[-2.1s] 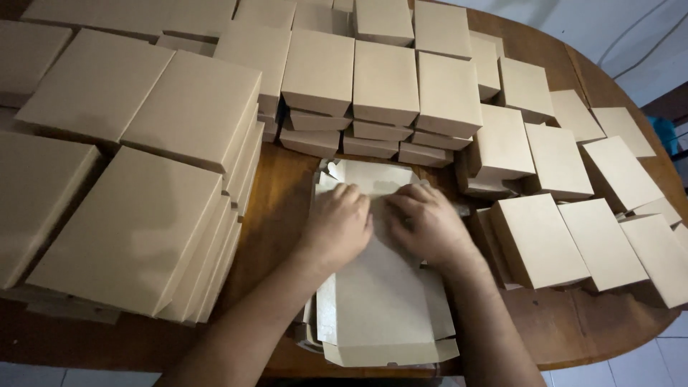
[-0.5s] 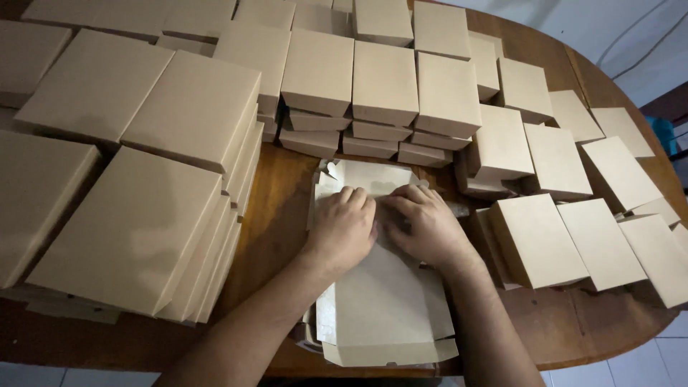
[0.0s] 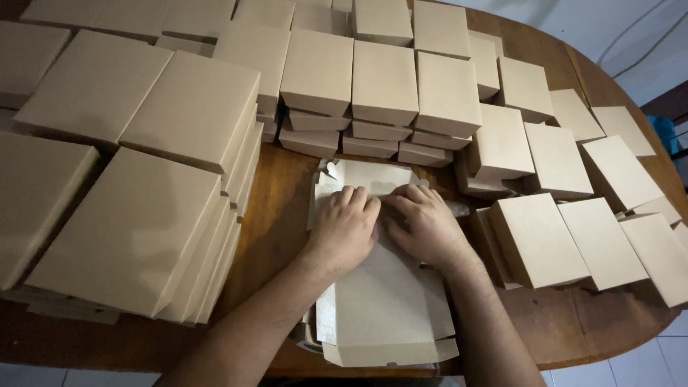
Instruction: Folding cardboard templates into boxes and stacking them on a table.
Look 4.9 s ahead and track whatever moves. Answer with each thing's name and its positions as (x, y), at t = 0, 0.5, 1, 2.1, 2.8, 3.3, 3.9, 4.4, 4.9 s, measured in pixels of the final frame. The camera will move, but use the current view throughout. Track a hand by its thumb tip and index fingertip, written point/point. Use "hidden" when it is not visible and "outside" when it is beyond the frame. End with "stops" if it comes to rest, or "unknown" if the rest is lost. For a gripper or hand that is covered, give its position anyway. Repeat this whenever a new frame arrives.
left hand: (369, 229)/(369, 212) (369, 229)/(369, 212) (367, 230)/(372, 208) (369, 228)/(372, 208) (375, 228)/(376, 212) (361, 213)/(357, 211) (365, 217)/(363, 217) stops
right hand: (389, 225)/(385, 204) (389, 227)/(385, 205) (388, 228)/(385, 203) (389, 229)/(385, 203) (387, 217)/(391, 210) (401, 212)/(401, 206) (391, 221)/(390, 212) stops

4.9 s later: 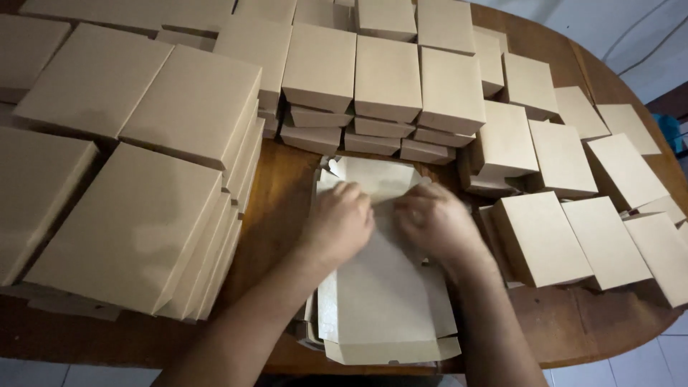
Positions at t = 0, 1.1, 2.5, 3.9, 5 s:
left hand: (368, 214)/(363, 214) (369, 221)/(367, 215) (374, 221)/(367, 212) (377, 228)/(371, 212) (379, 228)/(375, 207)

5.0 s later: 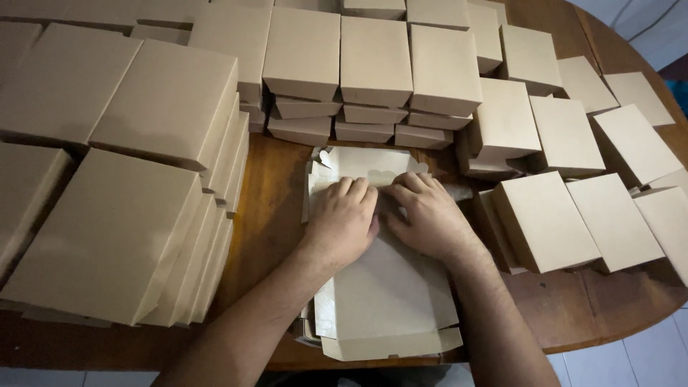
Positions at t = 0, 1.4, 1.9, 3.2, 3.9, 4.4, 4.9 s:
left hand: (373, 220)/(369, 199) (375, 222)/(370, 208) (355, 197)/(349, 198) (384, 226)/(382, 184) (383, 227)/(373, 185) (384, 226)/(373, 186) (376, 235)/(375, 181)
right hand: (387, 217)/(388, 194) (385, 214)/(388, 203) (401, 198)/(405, 191) (418, 180)/(431, 172) (401, 208)/(426, 189) (403, 200)/(426, 187) (388, 198)/(391, 194)

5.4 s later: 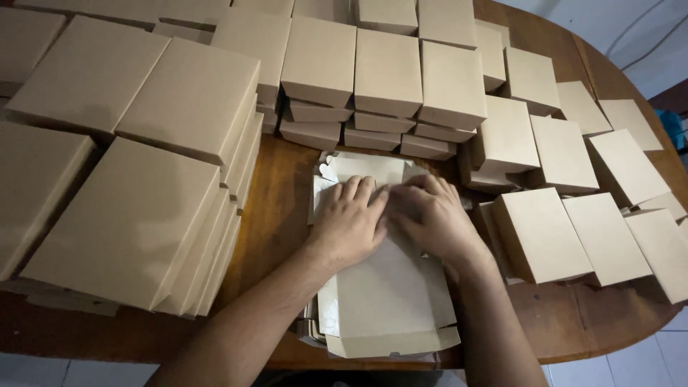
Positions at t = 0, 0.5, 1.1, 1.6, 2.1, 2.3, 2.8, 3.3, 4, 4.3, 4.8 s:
right hand: (392, 221)/(397, 196) (389, 211)/(406, 163) (390, 224)/(400, 168) (392, 208)/(399, 172) (390, 205)/(399, 173) (391, 225)/(398, 173) (389, 206)/(399, 174) (387, 205)/(400, 174) (386, 212)/(399, 173) (389, 222)/(398, 174) (389, 223)/(398, 173)

